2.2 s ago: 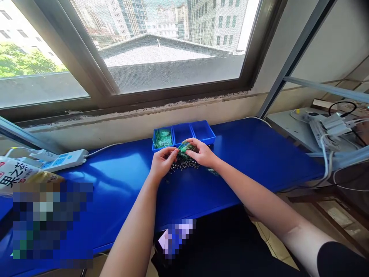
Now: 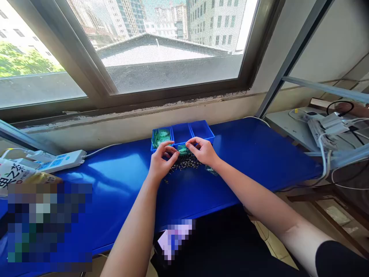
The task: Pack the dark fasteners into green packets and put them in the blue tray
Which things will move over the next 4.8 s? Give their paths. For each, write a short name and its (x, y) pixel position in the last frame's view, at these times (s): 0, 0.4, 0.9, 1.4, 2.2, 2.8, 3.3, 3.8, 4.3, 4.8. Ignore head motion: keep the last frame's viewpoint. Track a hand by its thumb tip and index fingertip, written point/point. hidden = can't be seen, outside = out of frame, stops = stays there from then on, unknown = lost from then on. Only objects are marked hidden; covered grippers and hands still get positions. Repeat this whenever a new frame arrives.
green plastic packet: (182, 150) (179, 152) (173, 143) (156, 124) (166, 134) (168, 137) (165, 137) (162, 137) stops
green plastic packet: (211, 170) (211, 170) (211, 170) (211, 170) (211, 170) (211, 170) (215, 165) (208, 158) (187, 152) (182, 149)
left hand: (179, 154)/(175, 145) (177, 152)/(177, 151) (174, 150)/(172, 149) (157, 132)/(154, 129) (166, 133)/(166, 135) (168, 134)/(168, 137) (169, 135)/(168, 139) (158, 129)/(162, 128) (186, 154)/(184, 156) (177, 151)/(177, 151)
right hand: (186, 146)/(186, 146) (183, 151)/(182, 149) (186, 151)/(179, 147) (188, 147)/(182, 144) (192, 144)/(186, 143) (205, 161)/(204, 156) (214, 168)/(211, 156) (210, 160)/(205, 151) (185, 152)/(184, 143) (186, 148)/(185, 147)

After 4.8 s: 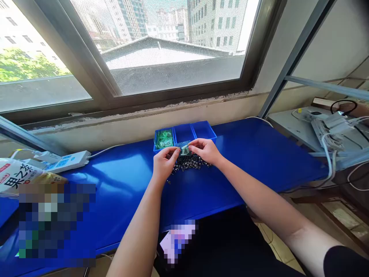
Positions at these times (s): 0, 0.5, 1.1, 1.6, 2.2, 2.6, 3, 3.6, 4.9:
left hand: (180, 151)/(180, 151) (176, 150)/(178, 148) (180, 151)/(173, 145) (178, 151)/(177, 148) (178, 151)/(175, 150) (178, 150)/(175, 143) (178, 151)/(177, 148) stops

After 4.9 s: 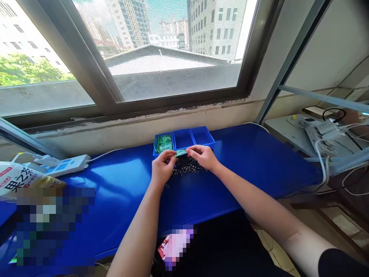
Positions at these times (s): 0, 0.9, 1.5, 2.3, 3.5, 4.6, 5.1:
green plastic packet: (181, 152) (182, 154) (182, 153) (182, 152) (182, 153) (163, 137) (165, 139)
left hand: (176, 156)/(176, 154) (179, 157)/(177, 153) (177, 156)/(178, 154) (177, 156)/(176, 155) (177, 156)/(176, 153) (158, 137)/(158, 136) (160, 137)/(160, 136)

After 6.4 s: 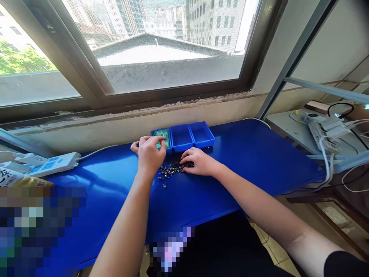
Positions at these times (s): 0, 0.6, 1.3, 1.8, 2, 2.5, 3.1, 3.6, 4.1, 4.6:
small dark fastener: hidden (179, 159) (183, 146) (181, 151) (181, 150) (181, 152) (183, 154) (180, 153) stops
left hand: (163, 141)/(165, 141) (174, 152)/(177, 150) (181, 149)/(183, 147) (180, 156)/(181, 153) (181, 156)/(182, 152) (180, 155)/(181, 154) (182, 157)/(184, 156) (179, 155)/(180, 154) stops
right hand: (184, 170)/(181, 167) (182, 164)/(179, 161) (183, 145)/(184, 144) (182, 152)/(181, 149) (182, 151)/(180, 149) (181, 153)/(180, 152) (184, 156)/(185, 155) (181, 158)/(180, 152) stops

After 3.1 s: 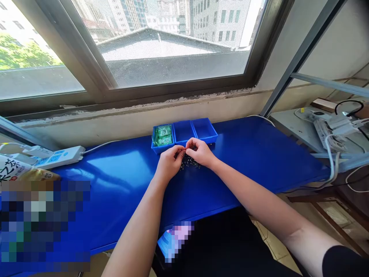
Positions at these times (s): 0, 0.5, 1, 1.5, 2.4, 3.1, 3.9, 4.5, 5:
right hand: (187, 151)/(187, 150) (183, 153)/(183, 147) (182, 152)/(181, 149) stops

